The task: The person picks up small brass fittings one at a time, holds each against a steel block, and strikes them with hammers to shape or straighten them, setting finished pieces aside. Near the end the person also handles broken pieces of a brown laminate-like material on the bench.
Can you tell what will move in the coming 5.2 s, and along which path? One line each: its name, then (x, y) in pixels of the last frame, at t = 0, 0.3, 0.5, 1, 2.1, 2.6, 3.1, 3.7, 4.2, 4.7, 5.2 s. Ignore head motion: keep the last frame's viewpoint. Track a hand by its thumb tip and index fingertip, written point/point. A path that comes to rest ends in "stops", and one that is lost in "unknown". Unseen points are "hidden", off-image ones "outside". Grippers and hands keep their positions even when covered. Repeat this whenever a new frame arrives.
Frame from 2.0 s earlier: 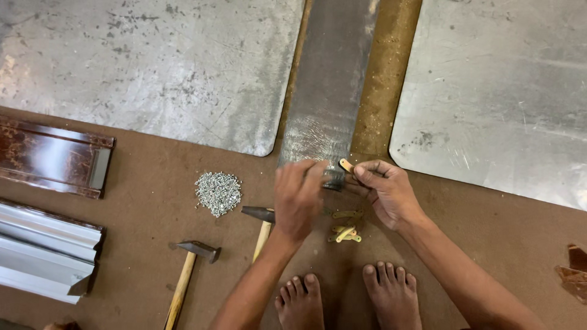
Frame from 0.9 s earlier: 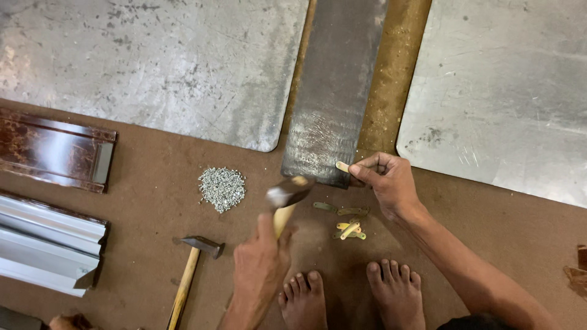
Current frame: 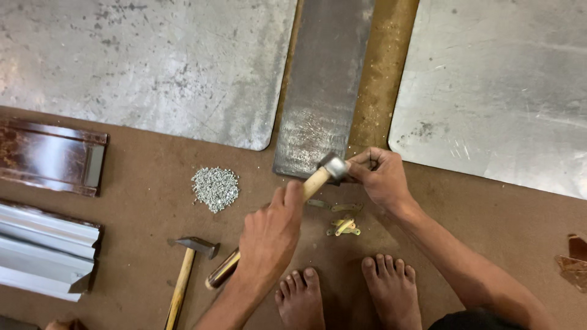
cross-peen hammer with yellow and dark handle: (283, 215) (286, 215) (300, 215) (283, 214) (254, 255) (266, 258) (265, 229) (286, 205) (263, 192) (276, 195) (264, 181)
curved brass link strip: (339, 164) (339, 163) (339, 162) hidden (338, 141) (338, 141) (338, 141) (338, 141) (336, 140) (339, 134) (339, 132)
short brass link strip: (316, 203) (316, 203) (316, 203) (316, 203) (316, 203) (314, 204) (337, 153) (335, 153) (333, 152) (334, 149) (336, 145)
left hand: (293, 206)/(294, 196) (294, 206)/(295, 195) (299, 202)/(299, 186) (297, 209)/(299, 182) (272, 252)/(258, 244) (282, 277)/(278, 274) (273, 247)/(255, 238) (290, 228)/(277, 206) (279, 194)/(264, 199) (287, 194)/(275, 195) (281, 179)/(268, 179)
right hand: (348, 164)/(351, 167) (351, 162)/(353, 166) (356, 159)/(354, 163) (347, 160)/(351, 164) (348, 158)/(362, 163) (317, 209)/(316, 203) (347, 155)/(349, 156) (344, 159)/(349, 163) (341, 155)/(349, 159) (344, 152)/(351, 156) (341, 147)/(353, 155)

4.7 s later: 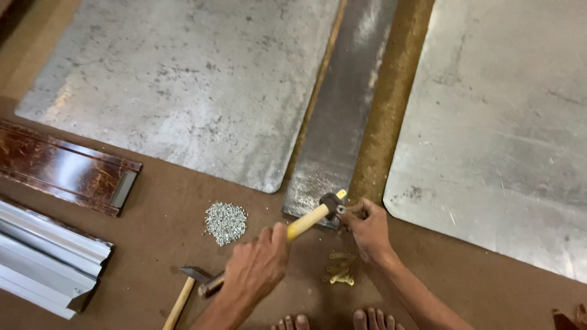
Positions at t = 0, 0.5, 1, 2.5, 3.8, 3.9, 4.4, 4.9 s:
cross-peen hammer with yellow and dark handle: (277, 240) (270, 225) (257, 290) stops
curved brass link strip: (338, 196) (338, 194) (350, 214) hidden hidden hidden hidden hidden
short brass link strip: (332, 207) (333, 204) (341, 220) hidden hidden hidden hidden hidden
curved brass link strip: (341, 256) (341, 256) (341, 256) (362, 244) (349, 209) (340, 208) stops
left hand: (287, 242)/(276, 242) (283, 227)/(272, 226) (268, 300)/(258, 282) (292, 262)/(294, 246) (303, 224)/(300, 210) (286, 241)/(282, 228) (280, 260)/(275, 250) (274, 289)/(248, 274)
right hand: (340, 212)/(346, 216) (338, 207)/(348, 215) (345, 230)/(342, 233) (378, 263)/(375, 255) (357, 211)/(355, 210) (347, 209)/(347, 209) (342, 209)/(344, 211) (342, 208)/(345, 212)

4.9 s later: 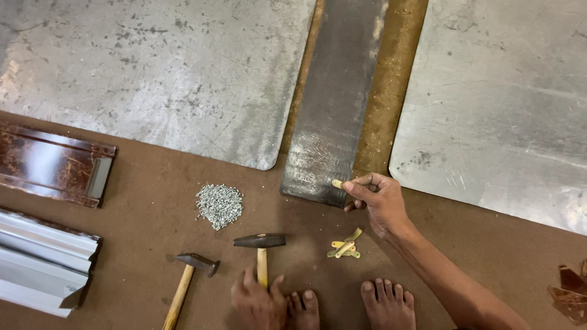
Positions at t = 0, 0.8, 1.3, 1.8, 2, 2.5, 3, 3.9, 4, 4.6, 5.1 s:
cross-peen hammer with yellow and dark handle: (262, 273) (281, 232) (295, 237) (282, 229) (305, 247) (285, 228) (285, 230) (270, 274) (270, 275) (272, 248) (278, 230)
curved brass link strip: (343, 185) (339, 184) (336, 184) (340, 184) (341, 184) hidden hidden (340, 171) stops
short brass link strip: (354, 236) (354, 236) (354, 236) (354, 236) (354, 236) (354, 236) (354, 236) (361, 229) (366, 222) (336, 183) (336, 184)
left hand: (279, 272)/(251, 260) (277, 243)/(279, 215) (290, 233)/(281, 212) (280, 239)/(282, 213) (290, 230)/(285, 214) (277, 236)/(281, 212) (284, 233)/(281, 206) (288, 287)/(279, 280) (288, 287)/(283, 282) (286, 247)/(265, 231) (278, 234)/(272, 222)
right hand: (349, 185)/(351, 188) (348, 183)/(349, 187) (349, 182)/(349, 184) (347, 181)/(351, 186) (344, 182)/(350, 188) (349, 183)/(352, 188) (346, 182)/(349, 186) (368, 234)/(364, 227) (368, 219)/(366, 216) (345, 187)/(349, 191) (344, 186)/(353, 193)

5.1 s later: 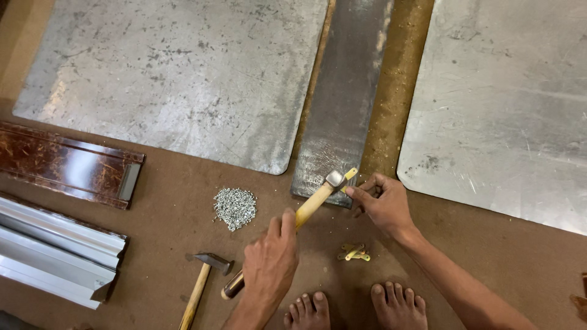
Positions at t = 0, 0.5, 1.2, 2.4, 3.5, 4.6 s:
cross-peen hammer with yellow and dark handle: (288, 229) (298, 225) (295, 217) (278, 268) (278, 268) (284, 252)
curved brass link strip: (354, 252) (354, 252) (354, 252) (354, 252) (379, 238) (352, 189)
left hand: (289, 236)/(283, 224) (305, 237)/(293, 215) (297, 223)/(291, 212) (268, 193)/(233, 173) (340, 188)/(341, 184) (295, 264)/(281, 248)
right hand: (353, 191)/(362, 198) (349, 190)/(359, 198) (348, 190)/(359, 195) (372, 250)/(371, 241) (379, 221)/(374, 220) (358, 191)/(358, 192)

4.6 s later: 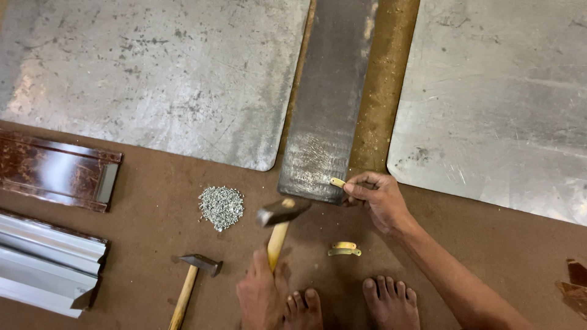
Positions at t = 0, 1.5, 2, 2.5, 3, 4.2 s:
cross-peen hammer with yellow and dark handle: (272, 253) (267, 238) (267, 240) (267, 238) (279, 235) (282, 225)
short brass link strip: (344, 245) (344, 245) (356, 231) (341, 197) hidden (333, 182)
left hand: (285, 263)/(270, 247) (274, 244)/(258, 227) (273, 242)/(261, 224) (274, 244)/(259, 226) (279, 237)/(274, 213) (288, 218)/(284, 202)
right hand: (347, 186)/(348, 186) (351, 230)/(351, 225) (356, 222)/(356, 222) (352, 196)/(350, 190) (346, 187)/(346, 190) (344, 190)/(347, 193)

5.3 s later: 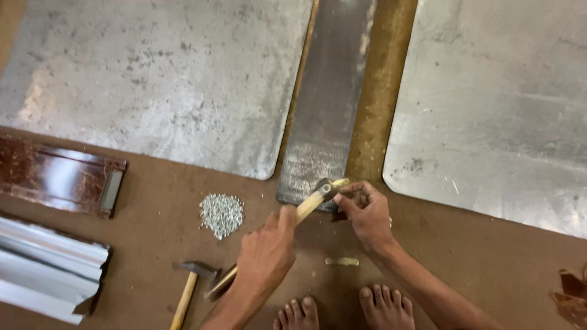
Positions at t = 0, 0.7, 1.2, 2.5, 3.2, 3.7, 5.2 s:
cross-peen hammer with yellow and dark handle: (275, 233) (273, 230) (267, 275) (258, 275) (261, 275) (266, 272) (265, 245)
curved brass link strip: (339, 182) (340, 181) (387, 207) (427, 227) stops
short brass link strip: hidden hidden (385, 217) (424, 237) stops
curved brass link strip: (340, 261) (340, 261) (340, 261) (349, 257) (360, 208) (338, 193) (339, 181)
short brass link strip: (349, 262) (349, 262) (349, 262) (349, 262) (349, 262) (349, 262) (353, 248)
left hand: (291, 231)/(288, 213) (289, 222)/(289, 206) (273, 277)/(259, 260) (318, 215)/(316, 204) (286, 272)/(262, 253) (277, 281)/(262, 272) (279, 249)/(262, 242)
right hand: (339, 195)/(342, 193) (339, 194)/(343, 185) (399, 223)/(397, 218) (357, 265)/(359, 264) (366, 213)/(356, 207) (345, 196)/(343, 200) (349, 244)/(353, 243)

